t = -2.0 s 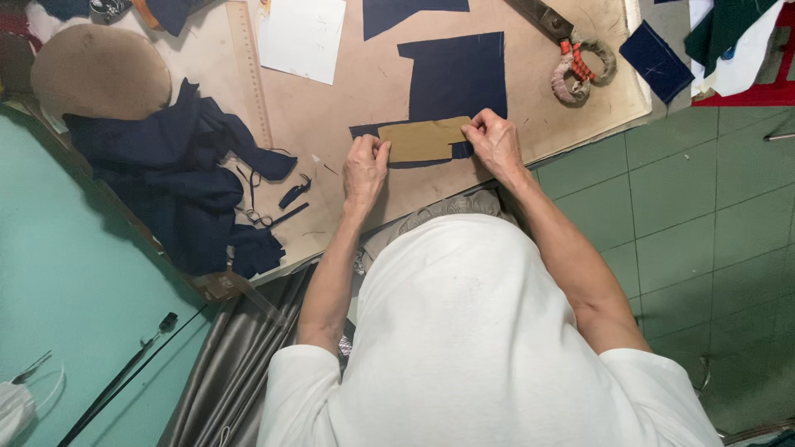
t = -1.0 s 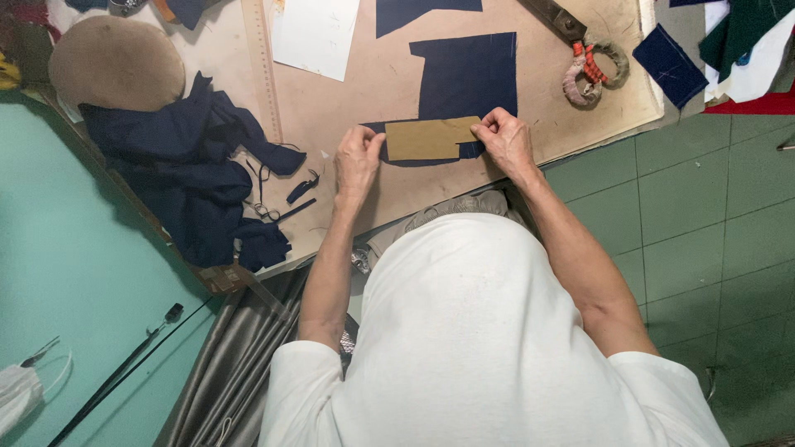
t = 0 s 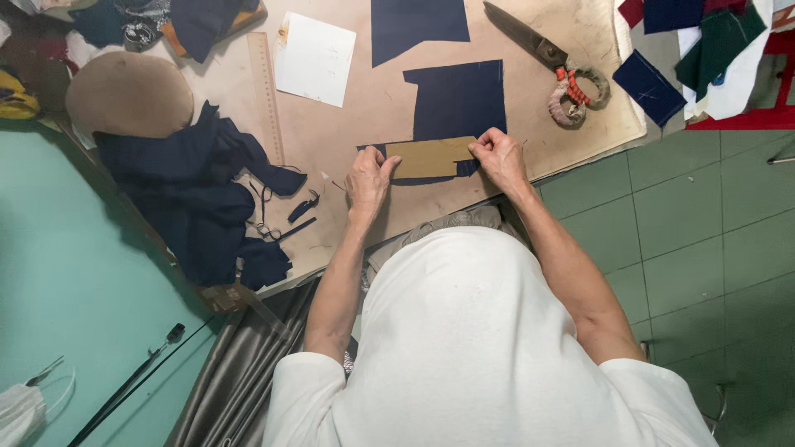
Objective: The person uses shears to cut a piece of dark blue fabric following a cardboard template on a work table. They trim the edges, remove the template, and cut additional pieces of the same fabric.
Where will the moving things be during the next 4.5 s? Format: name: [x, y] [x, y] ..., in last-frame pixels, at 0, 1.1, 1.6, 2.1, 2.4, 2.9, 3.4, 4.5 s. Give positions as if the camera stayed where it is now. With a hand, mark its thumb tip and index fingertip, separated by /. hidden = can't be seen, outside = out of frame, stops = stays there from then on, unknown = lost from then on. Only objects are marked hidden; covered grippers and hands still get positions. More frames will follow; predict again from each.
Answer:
large shears with wrapped handles: [554, 60] [554, 60] [554, 58] [582, 81] [610, 109] [579, 116] [569, 120] [567, 124]
left hand: [398, 157]/[382, 163] [393, 155]/[386, 163] [483, 179]/[478, 166] [479, 171]/[473, 166] [465, 172]/[446, 176] [475, 167]/[444, 177] stops
right hand: [473, 147]/[477, 148] [550, 110]/[555, 107] [569, 99]/[576, 76] [609, 101]/[617, 102] [650, 99]/[654, 112] [605, 113]/[610, 119] [597, 120]/[603, 122] [596, 128]/[595, 130]

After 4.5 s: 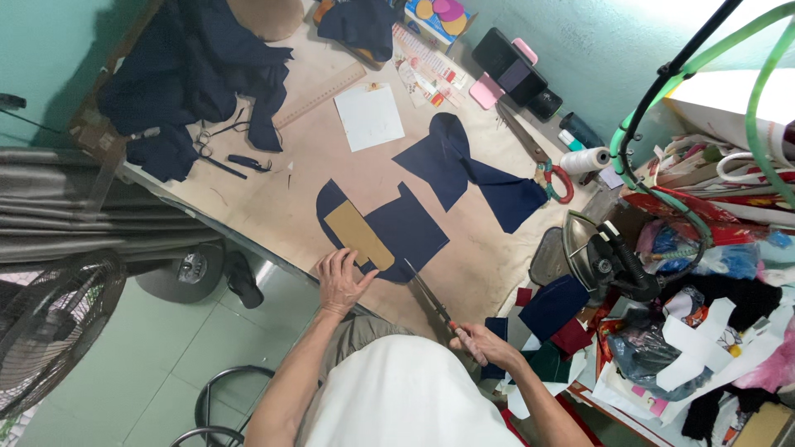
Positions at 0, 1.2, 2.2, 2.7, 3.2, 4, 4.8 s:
left hand: [378, 271]/[355, 253] [376, 268]/[355, 251] [352, 263]/[349, 247] [365, 264]/[366, 254] [369, 267]/[372, 268] [344, 225]/[341, 215] [384, 284]/[383, 271]

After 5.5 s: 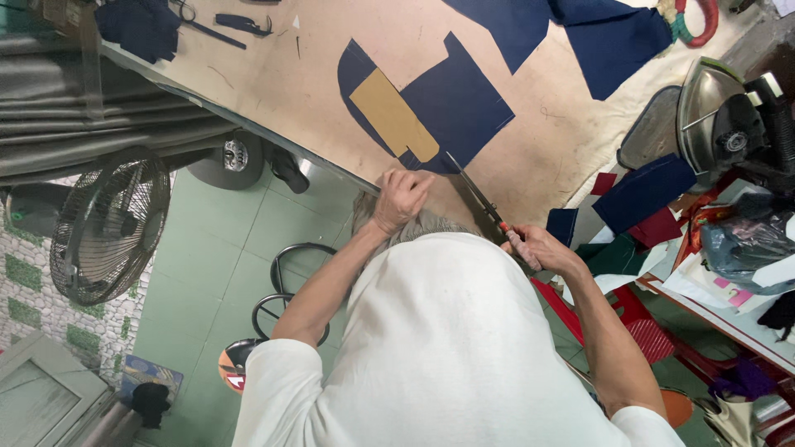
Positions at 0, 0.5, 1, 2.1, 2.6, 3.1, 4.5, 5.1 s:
large shears with wrapped handles: [494, 215] [492, 210] [490, 207] [485, 202] [478, 191] [469, 179] [448, 155] [441, 149]
left hand: [427, 185]/[434, 175] [427, 169]/[420, 161] [427, 168]/[419, 161] [425, 168]/[417, 162] [426, 166]/[416, 161] [425, 168]/[416, 161] stops
right hand: [502, 234]/[502, 247] [504, 227]/[503, 240] [495, 227]/[494, 237] [498, 221]/[497, 233] [484, 210]/[482, 223] [474, 202]/[474, 214] [454, 184]/[458, 194] [446, 177]/[447, 190]

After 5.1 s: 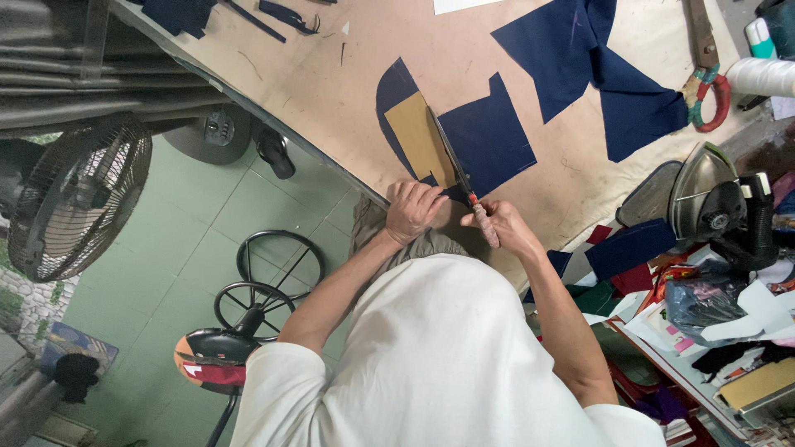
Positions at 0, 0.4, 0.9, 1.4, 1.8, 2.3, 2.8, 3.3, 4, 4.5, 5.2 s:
large shears with wrapped handles: [466, 181] [494, 208] [507, 257] [536, 258] [539, 236] [537, 236] [501, 262] [373, 244] [370, 214] [357, 241] [404, 273]
dark blue fabric workpiece: [466, 138] [446, 156] stops
large dark blue fabric offcut: hidden hidden [497, 155] [523, 143] [527, 147] [524, 144] stops
left hand: [446, 196]/[441, 188] [467, 179]/[468, 173] [538, 124]/[540, 127] [549, 96]/[552, 82] [526, 115]/[554, 110] [560, 168]/[562, 164] [425, 136]/[432, 136] [433, 178]/[444, 181] [439, 174]/[453, 172] [361, 169]/[370, 173] [406, 164]/[412, 165]
right hand: [466, 210]/[465, 222] [500, 234]/[492, 245] [502, 275]/[493, 281] [512, 288]/[509, 281] [513, 258]/[519, 261] [507, 255]/[521, 258] [477, 276]/[466, 279] [340, 253]/[338, 258] [340, 219]/[331, 220] [337, 255]/[324, 259] [401, 295]/[387, 300]

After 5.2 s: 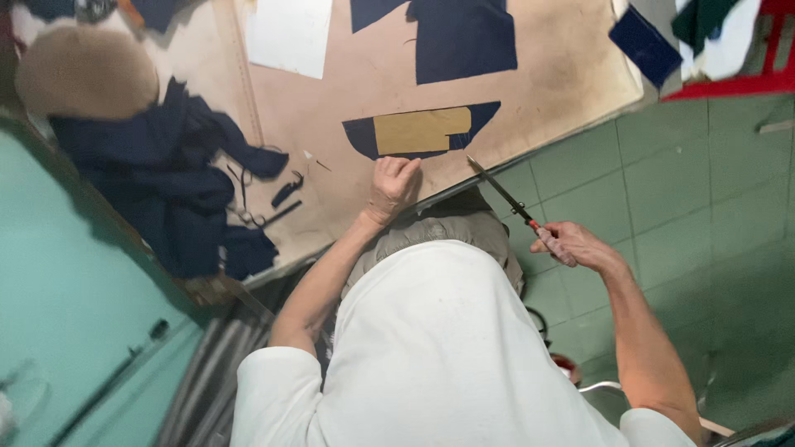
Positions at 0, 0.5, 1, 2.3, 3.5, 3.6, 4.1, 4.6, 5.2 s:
large shears with wrapped handles: [522, 212] [538, 167] [520, 151] [522, 145] [494, 147] [494, 147] [477, 151] [465, 154] [449, 157]
left hand: [418, 166]/[421, 161] [431, 152]/[428, 148] [426, 153]/[422, 151] [422, 156]/[419, 155] [388, 163]/[386, 162] [388, 163]/[385, 162] [387, 164]/[385, 164] stops
right hand: [540, 227]/[535, 242] [563, 162]/[569, 176] [550, 146]/[563, 155] [546, 155]/[562, 156] [521, 157]/[539, 158] [521, 156]/[540, 157] [505, 160]/[523, 162] [486, 160]/[502, 167] [473, 161]/[491, 169]

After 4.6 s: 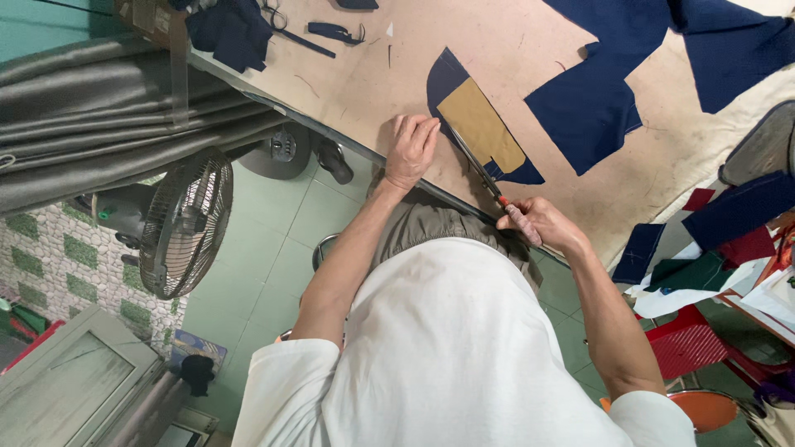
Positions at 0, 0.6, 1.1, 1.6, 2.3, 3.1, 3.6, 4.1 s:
large shears with wrapped handles: [491, 186] [481, 176] [476, 165] [470, 198] [377, 159] [380, 144] [383, 141] [395, 132]
left hand: [439, 124]/[438, 122] [436, 125]/[434, 124] [430, 127]/[430, 125] [402, 73]/[404, 66] [436, 74]/[447, 60] stops
right hand: [497, 207]/[501, 225] [492, 199]/[496, 218] [487, 191]/[484, 199] [477, 241]/[474, 241] [355, 176]/[341, 184] [356, 159]/[342, 159] [357, 153]/[345, 157] [365, 139]/[355, 158]

